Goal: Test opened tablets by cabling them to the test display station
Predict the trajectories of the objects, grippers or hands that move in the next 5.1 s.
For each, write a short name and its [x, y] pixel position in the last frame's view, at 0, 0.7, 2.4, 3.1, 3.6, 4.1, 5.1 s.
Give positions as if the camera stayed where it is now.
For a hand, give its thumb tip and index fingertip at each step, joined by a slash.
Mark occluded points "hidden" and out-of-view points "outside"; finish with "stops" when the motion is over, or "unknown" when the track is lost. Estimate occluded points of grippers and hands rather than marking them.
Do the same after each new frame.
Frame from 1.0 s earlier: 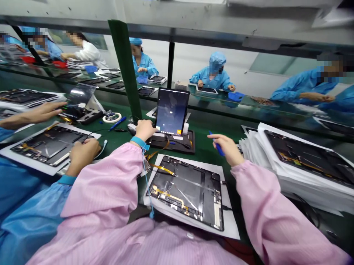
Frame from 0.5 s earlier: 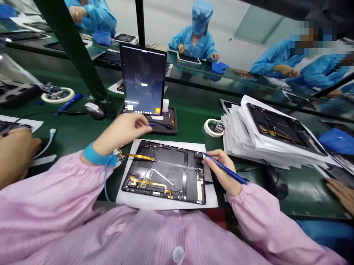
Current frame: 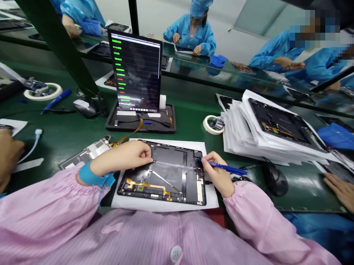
opened tablet on white sheet: [163, 173] [163, 173] [170, 157] [162, 77] stops
opened tablet on white sheet: [226, 102] [226, 102] [226, 102] [215, 99] [212, 98] [210, 75] [173, 175]
blue pen: [222, 167] [198, 134] [185, 125] stops
orange flex ribbon cable: [121, 141] [119, 141] [126, 110] [144, 120] [145, 120] [143, 120] hidden
left hand: [152, 161]/[146, 163] [147, 160]/[150, 163] [127, 111]/[130, 114] [141, 119]/[144, 121] [142, 121]/[144, 122] [141, 121]/[143, 121] [149, 157]/[153, 159]
right hand: [202, 159]/[205, 163] [191, 129]/[191, 127] [195, 129]/[197, 132] unknown

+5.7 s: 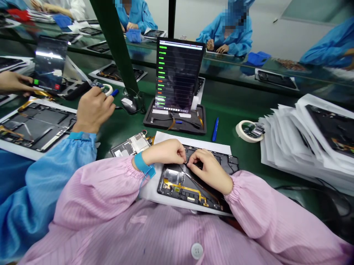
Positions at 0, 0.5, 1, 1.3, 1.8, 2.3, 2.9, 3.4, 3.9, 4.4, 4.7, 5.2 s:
black plug cable: hidden hidden hidden hidden hidden [251, 180] [248, 186] [248, 185] [248, 185] [248, 183] [248, 187] [246, 184]
left hand: [180, 161]/[185, 164] [186, 164]/[186, 165] [187, 118]/[187, 106] [188, 107]/[186, 94] [219, 153]/[212, 152] [226, 153]/[214, 156] stops
right hand: [189, 163]/[191, 165] [191, 164]/[191, 165] [190, 161]/[193, 163] [191, 161]/[193, 164] [261, 190]/[259, 187] [261, 186]/[257, 184] [254, 186]/[248, 185] [255, 185]/[249, 184] [252, 193]/[245, 185] [261, 190]/[255, 179] [258, 190]/[248, 185] [255, 190]/[248, 184]

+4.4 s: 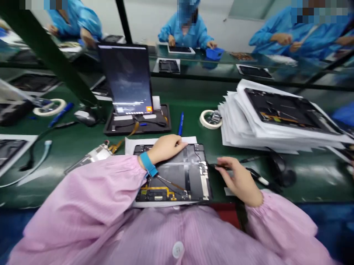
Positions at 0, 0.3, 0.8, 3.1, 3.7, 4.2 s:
left hand: [188, 144]/[180, 150] [188, 145]/[180, 150] [189, 144]/[181, 149] [140, 103]/[138, 89] [172, 124]/[172, 122] [187, 146]/[177, 153]
right hand: [220, 169]/[215, 161] [218, 170]/[211, 167] [215, 170]/[210, 167] [214, 174]/[211, 165] [215, 174]/[209, 164] [212, 171]/[209, 161]

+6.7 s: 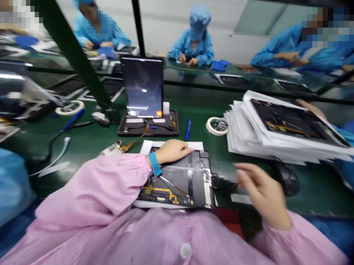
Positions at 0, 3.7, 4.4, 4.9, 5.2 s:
blue pen: [188, 130] [188, 130] [188, 130] [192, 135] [220, 141]
left hand: [199, 155]/[189, 160] [199, 156]/[190, 161] [198, 156]/[188, 162] [138, 113]/[137, 109] [140, 115]/[136, 115]
right hand: [246, 180]/[241, 175] [285, 180]/[286, 173] [225, 185]/[222, 186] [199, 134]/[196, 135] [214, 136]/[215, 133]

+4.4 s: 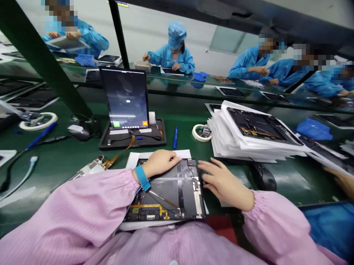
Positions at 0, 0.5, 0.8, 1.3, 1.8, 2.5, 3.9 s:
opened tablet on white sheet: [166, 190] [166, 190] [166, 190] [166, 190] [166, 190] [166, 190] [151, 190]
blue pen: [175, 137] [176, 138] [204, 143] [210, 164] [211, 165] [179, 139] [174, 137]
orange flex ribbon cable: [111, 161] [111, 161] [111, 161] [112, 157] [112, 159] hidden [143, 154]
left hand: [181, 158]/[172, 165] [113, 120]/[113, 115] [117, 122]/[112, 121] [146, 179]/[142, 174] [147, 180]/[141, 180] [142, 177]/[143, 180] [147, 156]/[145, 156]
right hand: [207, 182]/[205, 184] [181, 136]/[178, 137] [193, 138]/[194, 135] [197, 164]/[199, 167] [197, 165]/[199, 170] [185, 134]/[181, 128] [166, 157]/[171, 156]

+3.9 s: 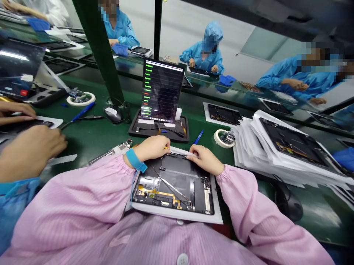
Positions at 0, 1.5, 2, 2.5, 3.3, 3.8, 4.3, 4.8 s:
opened tablet on white sheet: [174, 184] [189, 92] [189, 92] hidden hidden hidden hidden hidden
opened tablet on white sheet: [224, 115] hidden [215, 103] [251, 89] [184, 176] stops
orange flex ribbon cable: [166, 148] [161, 99] [160, 105] hidden hidden [139, 144] [142, 143] [143, 144]
left hand: [170, 150]/[168, 150] [163, 113]/[162, 118] [165, 117]/[163, 120] [158, 115]/[157, 118] [173, 156]/[173, 159] [168, 160]/[171, 162] [168, 162]/[172, 164] [169, 162]/[171, 165]

